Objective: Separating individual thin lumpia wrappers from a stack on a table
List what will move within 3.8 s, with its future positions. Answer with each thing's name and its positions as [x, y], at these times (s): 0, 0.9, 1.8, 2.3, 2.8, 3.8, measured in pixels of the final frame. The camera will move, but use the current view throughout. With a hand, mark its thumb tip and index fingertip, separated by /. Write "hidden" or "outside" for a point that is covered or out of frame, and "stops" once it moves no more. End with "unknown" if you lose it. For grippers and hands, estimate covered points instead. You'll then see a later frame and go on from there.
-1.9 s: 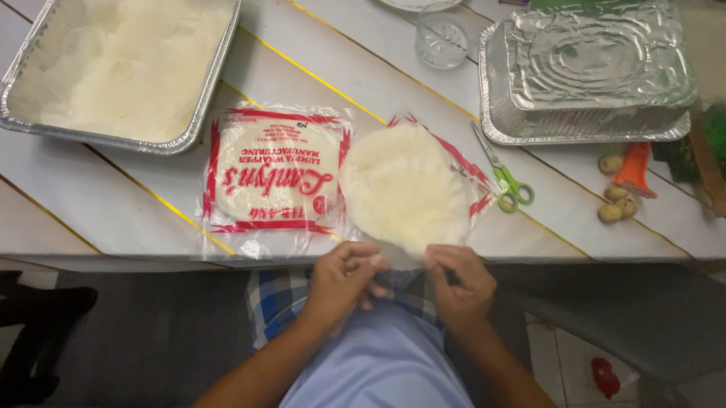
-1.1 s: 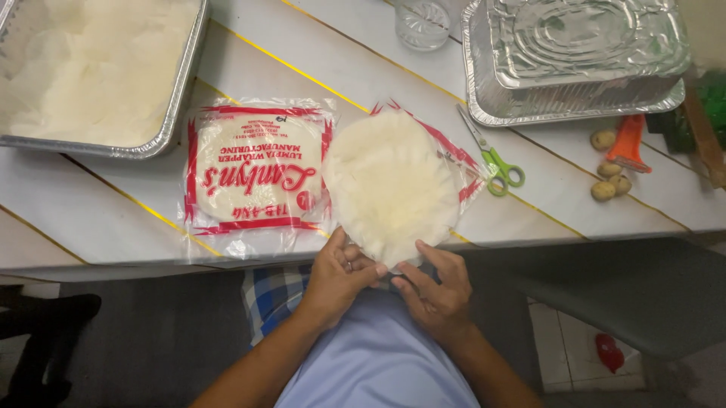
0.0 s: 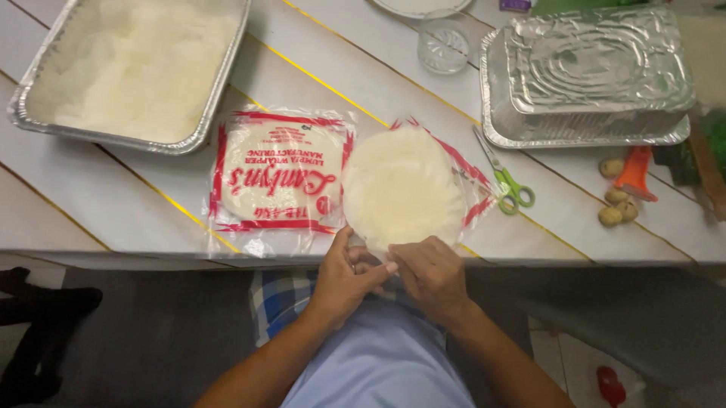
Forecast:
thin round lumpia wrapper: [404, 192] [403, 194] [406, 197] [407, 198] [411, 199] [416, 201]
left hand: [395, 266]/[363, 223] [366, 244]/[361, 226] [378, 240]/[366, 225] [376, 238]/[368, 221] [385, 240]/[371, 213] [408, 227]/[402, 223]
right hand: [389, 255]/[388, 254] [383, 252]/[389, 237] [391, 242]/[396, 230] [395, 241]/[392, 240] [395, 239]/[402, 228] [424, 226]/[420, 221]

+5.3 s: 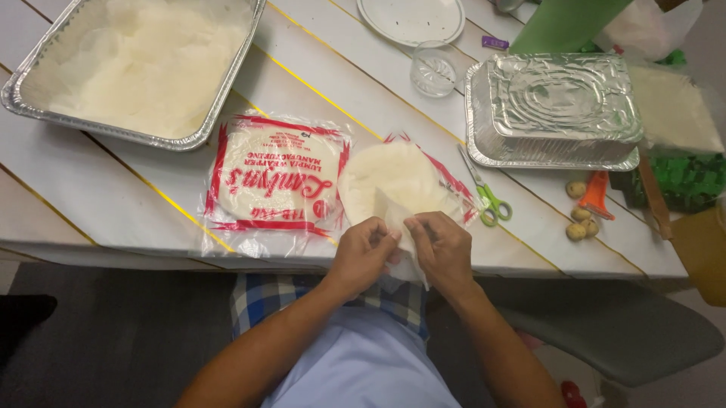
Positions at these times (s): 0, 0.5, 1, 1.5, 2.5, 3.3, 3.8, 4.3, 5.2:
left hand: [398, 235]/[398, 243] [402, 241]/[394, 250] [402, 243]/[394, 253] [394, 237]/[389, 245] [395, 250]/[388, 250] stops
right hand: [409, 216]/[409, 225] [405, 227]/[405, 229] [404, 225]/[406, 228] [403, 245]/[408, 224] [410, 241]/[410, 226] [404, 240]/[404, 241] [408, 237]/[409, 242] [399, 233]/[401, 235] [409, 230]/[408, 238]

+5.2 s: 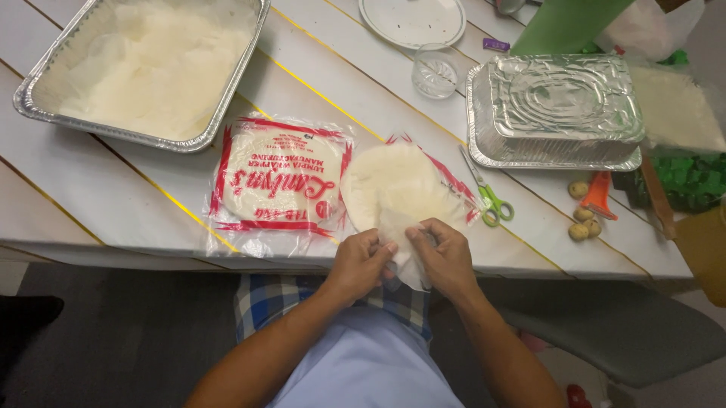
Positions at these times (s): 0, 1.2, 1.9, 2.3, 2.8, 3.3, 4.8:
right hand: [410, 230]/[409, 238] [417, 228]/[415, 235] [414, 239]/[415, 245] [417, 237]/[418, 240] [419, 237]/[420, 240] [401, 242]/[407, 230] [411, 233]/[413, 239]

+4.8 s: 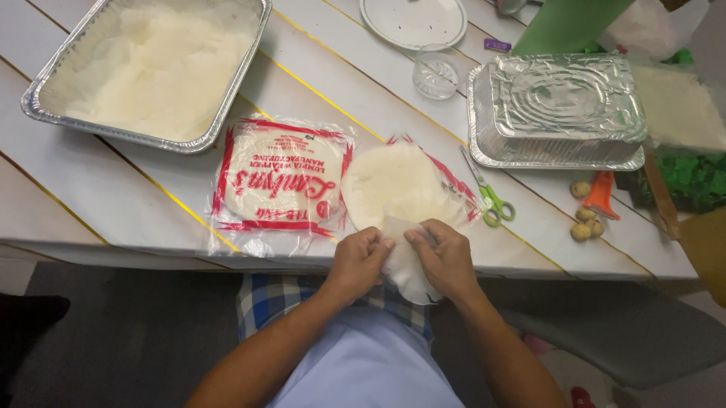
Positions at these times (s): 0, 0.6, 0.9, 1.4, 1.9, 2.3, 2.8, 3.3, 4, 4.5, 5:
thin round lumpia wrapper: [411, 236] [412, 235] [411, 239] [411, 241] [413, 240] [425, 235] [435, 223] [425, 219] [418, 218] [417, 216] [412, 213]
left hand: [390, 242]/[388, 252] [391, 243]/[387, 251] [388, 238]/[387, 248] [390, 240]/[390, 251] [379, 236]/[377, 239] [410, 258]/[419, 219] [422, 228]/[421, 223] [428, 243]/[426, 235] [421, 245]/[422, 237] [429, 241]/[420, 231] [426, 231]/[420, 229]
right hand: [411, 232]/[413, 238] [404, 233]/[402, 236] [409, 232]/[406, 235] [413, 228]/[409, 235] [429, 265]/[432, 234] [429, 249]/[429, 225] [468, 270]/[500, 244] [431, 249]/[496, 216] [439, 243]/[456, 226] [434, 240]/[448, 227] [427, 244]/[438, 229]

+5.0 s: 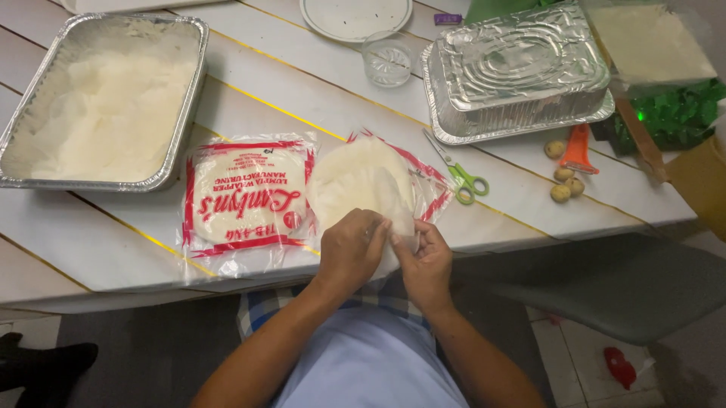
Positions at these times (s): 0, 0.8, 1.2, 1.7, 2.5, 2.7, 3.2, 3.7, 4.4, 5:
left hand: [386, 225]/[381, 224] [381, 218]/[374, 220] [385, 223]/[379, 223] [381, 221]/[374, 224] [378, 220]/[370, 220] [378, 225]/[371, 224] [376, 225]/[369, 223] [378, 222]/[364, 204] [380, 211]/[368, 201] [372, 209]/[370, 205]
right hand: [393, 236]/[403, 219] [401, 227]/[411, 213] [401, 218]/[419, 195] [403, 211]/[414, 192] [401, 215]/[414, 196] [399, 217]/[415, 195] [388, 212]/[409, 186] [386, 212]/[402, 189] [386, 215]/[402, 194] [391, 216]/[406, 195]

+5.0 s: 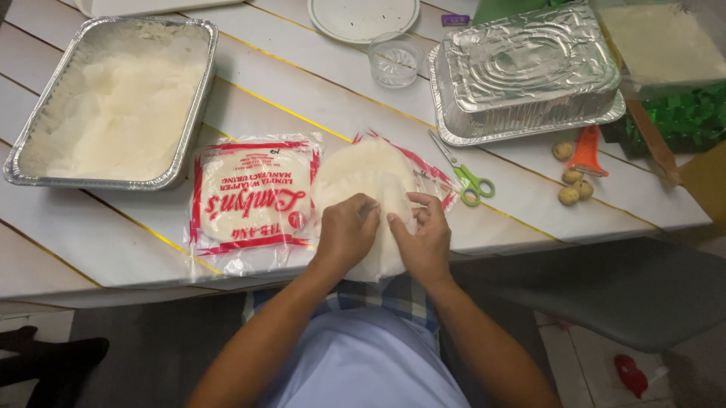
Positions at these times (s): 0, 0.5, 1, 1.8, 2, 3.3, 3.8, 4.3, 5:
thin round lumpia wrapper: [372, 216] [373, 214] [373, 205] [366, 202] [361, 204] [368, 202] [368, 204] stops
left hand: [375, 209]/[373, 205] [379, 201]/[380, 196] [383, 185]/[388, 182] [366, 214]/[372, 212] [368, 233]/[369, 195] [351, 214]/[340, 205] [348, 218]/[330, 206] [352, 214]/[337, 207] [339, 207]/[345, 209]
right hand: [394, 216]/[410, 196] [399, 221]/[422, 200] [409, 193]/[415, 164] [380, 222]/[383, 209] [387, 220]/[388, 213] [373, 220]/[379, 202] [383, 207]/[390, 208] [363, 203]/[371, 194] [375, 192]/[382, 195]

